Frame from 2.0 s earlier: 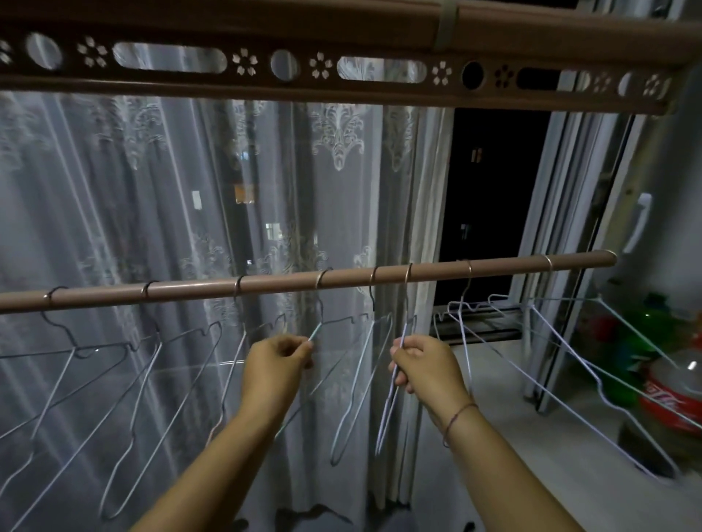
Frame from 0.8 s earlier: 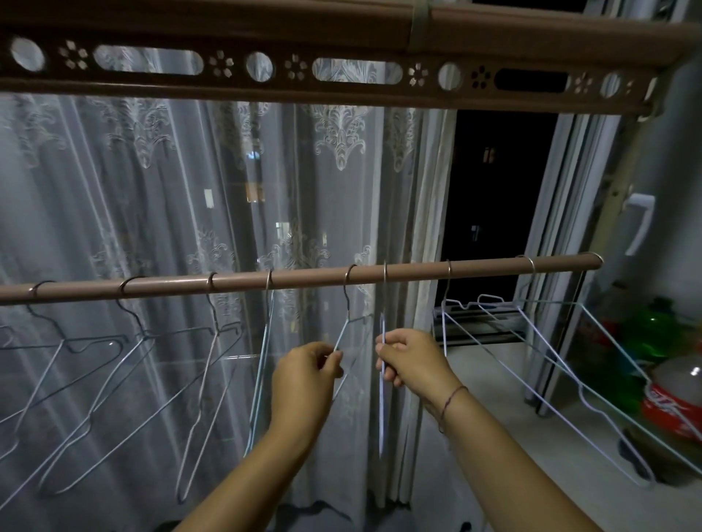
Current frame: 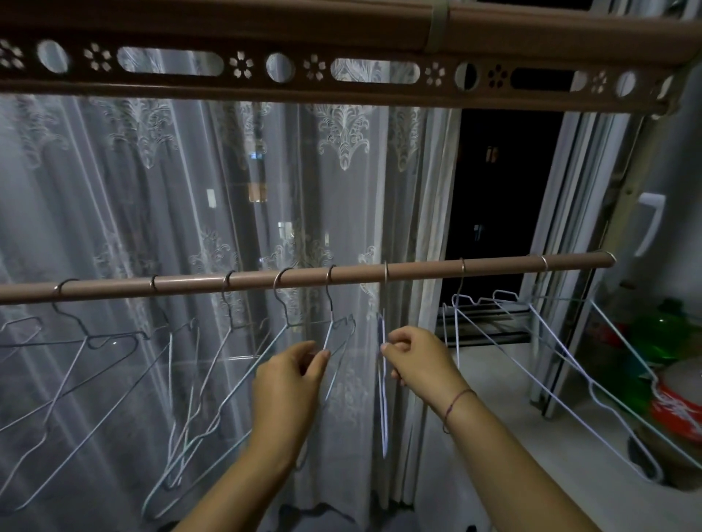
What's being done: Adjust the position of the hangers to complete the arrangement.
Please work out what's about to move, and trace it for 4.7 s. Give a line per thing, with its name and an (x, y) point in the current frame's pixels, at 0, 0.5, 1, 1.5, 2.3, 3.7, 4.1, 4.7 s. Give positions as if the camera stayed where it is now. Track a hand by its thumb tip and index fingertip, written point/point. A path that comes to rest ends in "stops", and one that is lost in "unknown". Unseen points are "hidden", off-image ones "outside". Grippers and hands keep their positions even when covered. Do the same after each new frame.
small light blue wire hanger: (324, 378) (301, 397) (305, 391) (327, 358) (327, 358) (286, 383) (266, 378) (82, 397)
large turquoise wire hanger: (236, 406) (236, 406) (236, 406) (228, 413) (188, 410) (203, 390) (176, 383) (18, 420)
pale pink wire hanger: (203, 395) (203, 395) (186, 399) (120, 390) (107, 370) (113, 407) stops
left hand: (325, 346)/(316, 333) (220, 330)/(212, 319) (200, 346)/(214, 350) (146, 343)/(165, 346) (131, 338)/(129, 312) (220, 368)/(232, 376) (202, 363)/(205, 350) (52, 354)/(53, 344)
right hand: (385, 339)/(388, 341) (310, 333)/(312, 330) (307, 355)/(325, 325) (237, 348)/(258, 335) (211, 346)/(224, 336) (301, 354)/(303, 339) (291, 351)/(300, 334) (110, 329)/(131, 315)

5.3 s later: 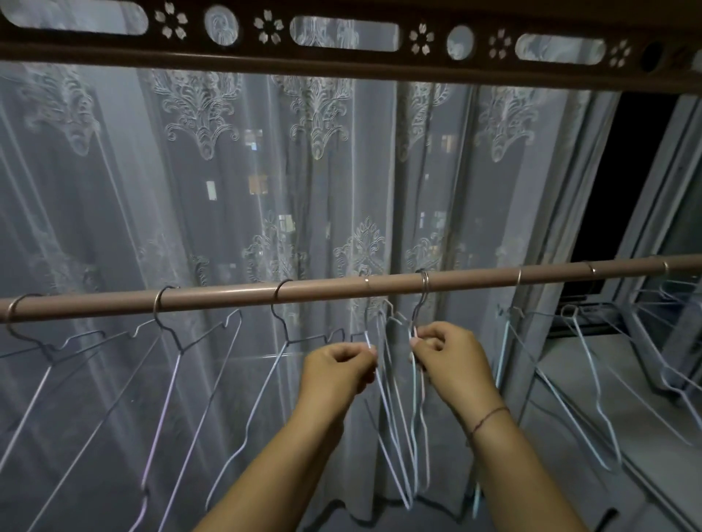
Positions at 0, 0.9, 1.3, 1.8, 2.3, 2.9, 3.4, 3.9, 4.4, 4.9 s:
pale pink wire hanger: (419, 395) (427, 397) (419, 389) (446, 389) stops
small mint wire hanger: (406, 395) (429, 398) (429, 398) (389, 396) (336, 385) (323, 407) (354, 402) (381, 421) (348, 415) (348, 415)
small periwinkle wire hanger: (386, 411) (342, 413) (311, 406) (269, 408) (262, 415) (277, 416) (273, 416) (268, 422) (238, 434) (228, 420)
small pale blue wire hanger: (263, 411) (263, 411) (263, 411) (263, 411) (263, 411) (263, 411) (263, 411) (215, 394) (209, 422) (209, 422)
large purple wire hanger: (175, 428) (175, 428) (175, 428) (175, 428) (175, 428) (175, 428) (175, 428) (175, 428) (117, 439) (37, 463)
left hand: (375, 348)/(384, 353) (329, 348)/(336, 347) (303, 343)/(311, 344) (263, 346)/(271, 348) (269, 349)/(277, 341) (285, 352)/(294, 348) (274, 354)/(285, 350) (236, 371)/(244, 365) (144, 394)/(157, 405) (82, 389)/(89, 402)
right hand: (415, 338)/(409, 339) (434, 338)/(426, 336) (424, 332)/(417, 336) (381, 342)/(390, 323) (355, 335)/(371, 328) (340, 357)/(342, 340) (362, 352)/(359, 335) (366, 341)/(375, 325) (245, 383)/(258, 383) (235, 366)/(249, 364)

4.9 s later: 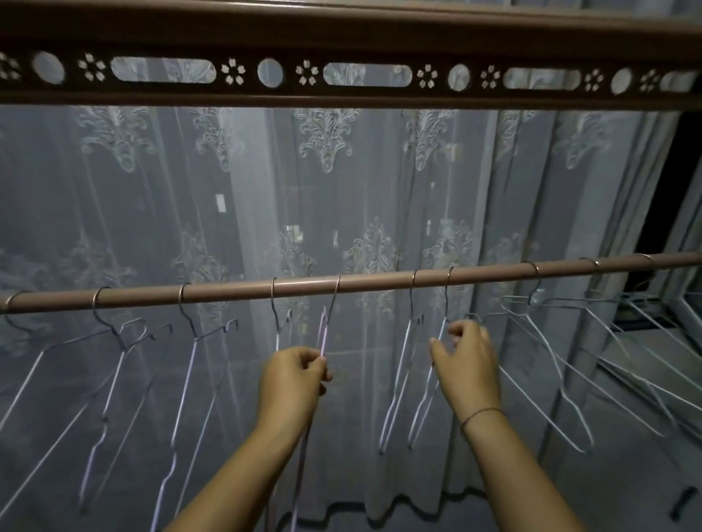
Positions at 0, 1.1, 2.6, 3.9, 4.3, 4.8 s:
small periwinkle wire hanger: (431, 378) (451, 376) (451, 376) hidden hidden hidden
small pale blue wire hanger: (398, 384) (362, 376) (327, 383) (327, 383) hidden hidden
large purple wire hanger: (313, 406) (312, 397) (260, 408) stops
large pinkish white wire hanger: (276, 384) (276, 384) (230, 434) (243, 432) stops
large lavender wire hanger: (189, 422) (189, 422) (171, 445) (178, 408) stops
small blue wire hanger: (115, 417) (115, 417) (115, 417) (104, 414) (100, 426) (23, 434)
large violet wire hanger: (27, 417) (27, 417) (27, 417) outside outside outside
left hand: (320, 354)/(333, 362) (315, 354)/(326, 358) (179, 370)/(181, 378) (29, 375)/(22, 367) (22, 402)/(23, 408) outside
right hand: (433, 335)/(441, 334) (364, 344)/(366, 322) (229, 379)/(242, 370) (96, 368)/(122, 349) (103, 395)/(117, 394) (44, 390)/(61, 389)

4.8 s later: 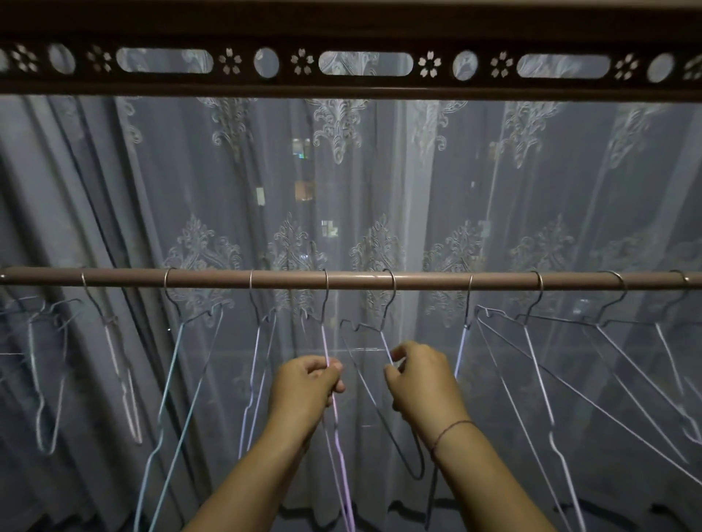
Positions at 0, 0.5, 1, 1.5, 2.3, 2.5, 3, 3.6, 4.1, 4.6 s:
large violet wire hanger: (335, 417) (352, 409) (352, 409) (352, 409) hidden hidden hidden hidden hidden hidden
large pale pink wire hanger: hidden hidden outside outside outside outside outside (22, 394) (3, 385) (2, 379)
left hand: (335, 358)/(344, 366) (284, 355)/(279, 344) (104, 367)/(105, 354) outside outside outside outside outside outside outside
right hand: (388, 358)/(389, 358) (353, 345)/(358, 324) (181, 366)/(185, 348) (25, 376)/(34, 359) outside outside outside outside outside outside

